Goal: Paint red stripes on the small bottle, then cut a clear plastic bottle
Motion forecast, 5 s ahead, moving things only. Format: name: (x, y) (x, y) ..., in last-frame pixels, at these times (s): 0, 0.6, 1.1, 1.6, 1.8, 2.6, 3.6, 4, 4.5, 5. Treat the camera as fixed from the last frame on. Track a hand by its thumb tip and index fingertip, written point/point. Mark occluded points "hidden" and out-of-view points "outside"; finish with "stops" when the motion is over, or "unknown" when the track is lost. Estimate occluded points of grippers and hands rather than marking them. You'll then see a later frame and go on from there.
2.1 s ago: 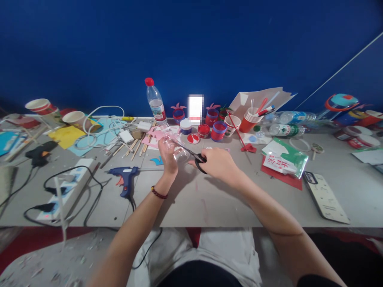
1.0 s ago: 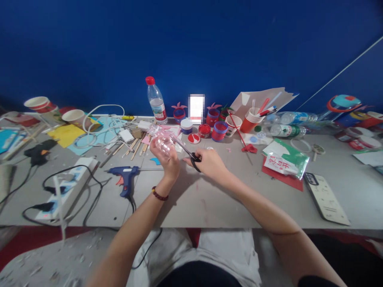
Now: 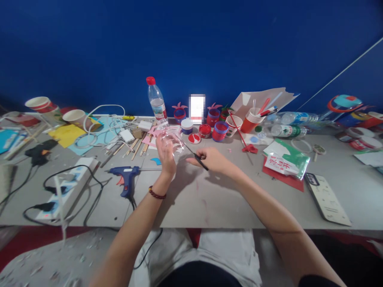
black-handled scissors: (195, 155) (216, 153) (213, 153) (211, 152) (210, 152) (208, 151) stops
clear plastic bottle section: (169, 141) (187, 151) (189, 155) (185, 151) (185, 150) (183, 146) (182, 146) (185, 151) stops
left hand: (171, 140)/(164, 132) (189, 144)/(184, 144) (192, 146)/(188, 147) (189, 145)/(184, 145) (188, 146)/(182, 144) (187, 145)/(180, 140) (188, 146)/(179, 142) (192, 152)/(187, 145) (196, 154)/(188, 146) (196, 154)/(188, 146)
right hand: (184, 161)/(204, 162) (213, 162)/(233, 160) (208, 162)/(226, 160) (206, 163)/(225, 157) (205, 162)/(224, 156) (204, 161)/(221, 153) stops

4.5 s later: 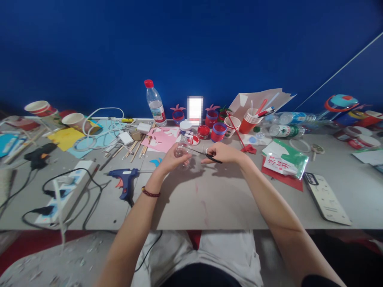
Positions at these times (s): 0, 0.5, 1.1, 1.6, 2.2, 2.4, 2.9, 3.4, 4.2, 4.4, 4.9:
clear plastic bottle section: (183, 153) (184, 152) (182, 148) (183, 151) (183, 149) (182, 148) (181, 144) (182, 147) (183, 148) (184, 148) (186, 152)
left hand: (193, 155)/(186, 148) (193, 155)/(186, 147) (191, 154)/(182, 145) (192, 156)/(184, 146) (192, 155)/(182, 144) (191, 154)/(181, 143) (190, 152)/(180, 142) (191, 154)/(182, 147) stops

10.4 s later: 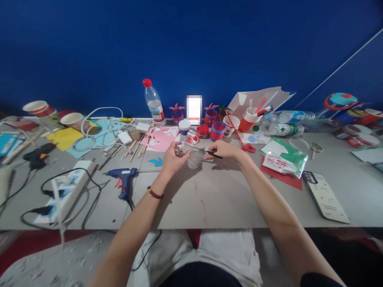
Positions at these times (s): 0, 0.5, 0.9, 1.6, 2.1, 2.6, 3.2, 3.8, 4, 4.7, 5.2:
left hand: (191, 151)/(182, 146) (193, 154)/(184, 146) (192, 153)/(182, 144) (190, 151)/(179, 139) (190, 153)/(181, 144) (193, 155)/(184, 145) (192, 153)/(182, 143) (189, 151)/(178, 140) (188, 150)/(178, 139) (190, 153)/(184, 145) (192, 153)/(184, 144)

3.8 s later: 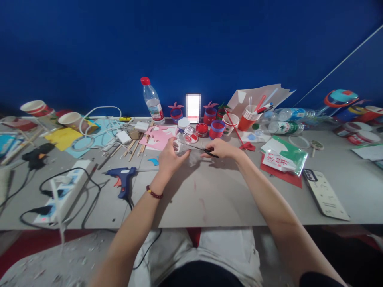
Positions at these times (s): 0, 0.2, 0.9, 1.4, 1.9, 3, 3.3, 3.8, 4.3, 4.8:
left hand: (188, 150)/(176, 139) (187, 149)/(177, 138) (189, 151)/(183, 143) (191, 151)/(183, 143) (190, 150)/(180, 141) (189, 150)/(177, 140) (189, 149)/(176, 138) (187, 149)/(177, 139) (191, 151)/(183, 144) (191, 151)/(181, 142)

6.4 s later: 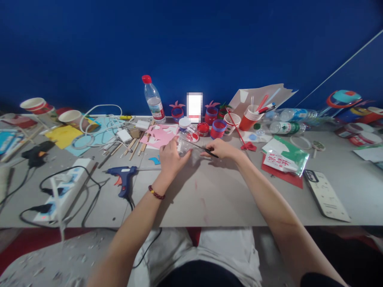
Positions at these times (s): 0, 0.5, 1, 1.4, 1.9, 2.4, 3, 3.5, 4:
black-handled scissors: (203, 148) (203, 148) (209, 136) (207, 137) (204, 146) (201, 155) (198, 150) (195, 153) (197, 154)
clear plastic bottle section: (183, 143) (183, 144) (171, 138) (172, 137) (165, 138) (162, 136) (170, 141) (165, 139) (172, 143)
left hand: (190, 149)/(178, 137) (190, 149)/(180, 137) (179, 140)/(169, 133) (175, 135)/(175, 132) (153, 131)/(162, 131) (143, 131)/(160, 130) (160, 138)/(175, 134) (147, 132)/(170, 132) (161, 138)/(179, 137)
right hand: (200, 155)/(214, 153) (200, 155)/(214, 153) (200, 143)/(213, 147) (200, 144)/(210, 147) (200, 153)/(211, 158) (202, 164)/(208, 158) (200, 161)/(207, 161) (199, 151)/(200, 149) (201, 146)/(197, 128)

